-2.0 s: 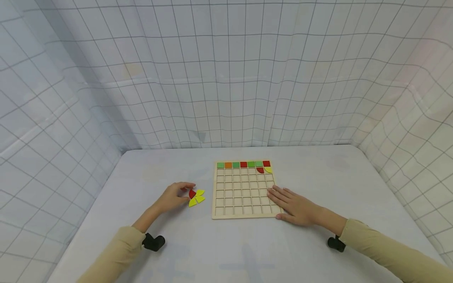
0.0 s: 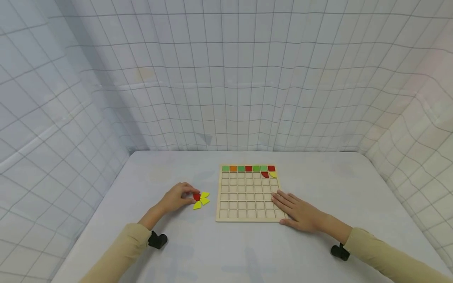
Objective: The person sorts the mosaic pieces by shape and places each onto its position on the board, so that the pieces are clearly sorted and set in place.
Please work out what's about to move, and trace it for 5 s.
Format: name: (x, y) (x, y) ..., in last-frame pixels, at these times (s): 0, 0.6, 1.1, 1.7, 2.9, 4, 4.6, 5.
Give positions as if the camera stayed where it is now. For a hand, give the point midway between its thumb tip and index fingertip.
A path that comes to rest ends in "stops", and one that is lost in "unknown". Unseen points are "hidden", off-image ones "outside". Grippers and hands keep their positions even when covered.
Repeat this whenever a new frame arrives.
red quarter-circle mosaic piece: (197, 197) (197, 197) (196, 196) (198, 192) (227, 177) (250, 173) (254, 174) (256, 174)
left hand: (190, 197) (191, 197) (191, 197) (193, 193) (221, 179) (244, 174) (249, 175) (251, 174)

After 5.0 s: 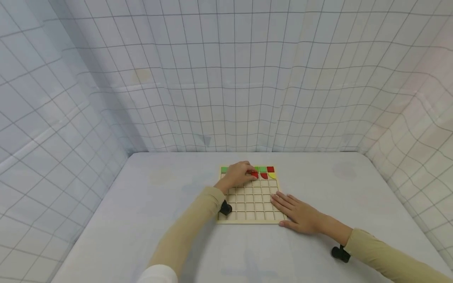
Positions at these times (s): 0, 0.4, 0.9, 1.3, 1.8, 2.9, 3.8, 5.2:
left hand: (250, 175) (250, 175) (250, 176) (250, 176) (250, 176) (241, 173) (217, 177) (197, 193)

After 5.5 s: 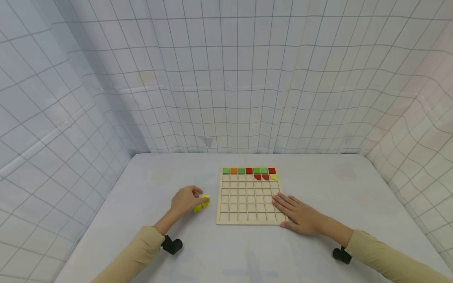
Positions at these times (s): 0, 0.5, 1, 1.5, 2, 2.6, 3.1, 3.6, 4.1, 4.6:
yellow quarter-circle mosaic piece: (206, 197) (207, 197) (208, 195) (208, 194) (209, 192) (217, 184) (229, 179) (236, 177) (242, 174) (247, 175)
left hand: (198, 196) (198, 197) (203, 194) (203, 195) (204, 193) (212, 185) (224, 180) (231, 178) (237, 175) (242, 175)

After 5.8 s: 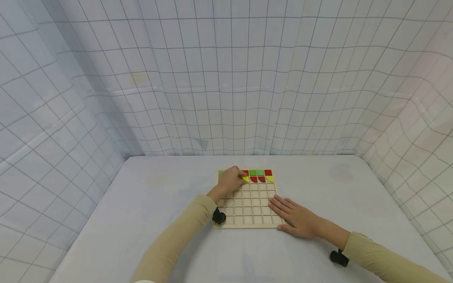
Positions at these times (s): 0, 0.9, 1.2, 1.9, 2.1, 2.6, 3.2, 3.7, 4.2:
left hand: (240, 179) (240, 179) (240, 179) (225, 178) (221, 179) (212, 185) (203, 196) (196, 205) (195, 207)

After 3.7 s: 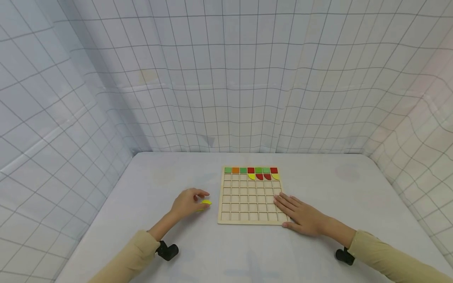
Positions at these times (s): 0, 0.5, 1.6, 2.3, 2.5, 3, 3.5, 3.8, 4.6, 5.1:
yellow quarter-circle mosaic piece: (207, 202) (206, 202) (214, 197) (212, 197) (212, 197) (213, 197) (212, 197) (213, 195) (226, 184) (234, 178)
left hand: (202, 201) (201, 202) (209, 197) (206, 198) (206, 198) (207, 198) (207, 198) (208, 196) (222, 185) (229, 179)

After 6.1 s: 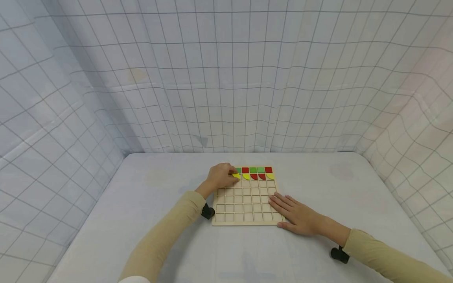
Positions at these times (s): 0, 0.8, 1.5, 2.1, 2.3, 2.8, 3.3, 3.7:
left hand: (232, 177) (232, 177) (231, 177) (232, 177) (232, 177) (231, 176) (226, 176) (220, 180)

